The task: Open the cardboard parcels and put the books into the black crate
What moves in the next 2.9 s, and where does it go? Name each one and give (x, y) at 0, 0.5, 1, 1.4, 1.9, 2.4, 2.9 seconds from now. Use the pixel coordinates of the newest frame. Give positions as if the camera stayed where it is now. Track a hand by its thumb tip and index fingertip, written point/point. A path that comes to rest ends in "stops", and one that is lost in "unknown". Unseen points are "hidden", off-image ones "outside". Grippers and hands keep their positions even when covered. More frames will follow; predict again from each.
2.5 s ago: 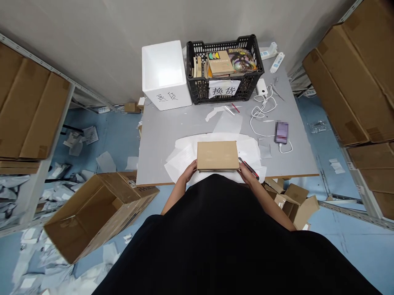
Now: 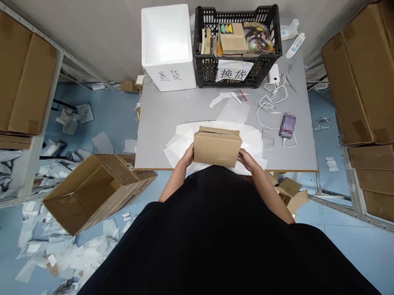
left hand: (197, 143)/(203, 142) (199, 147)/(203, 153) (198, 158)/(198, 148) (201, 152)/(205, 148) (200, 146)/(200, 151) (199, 144)/(201, 149) (200, 144)/(202, 146)

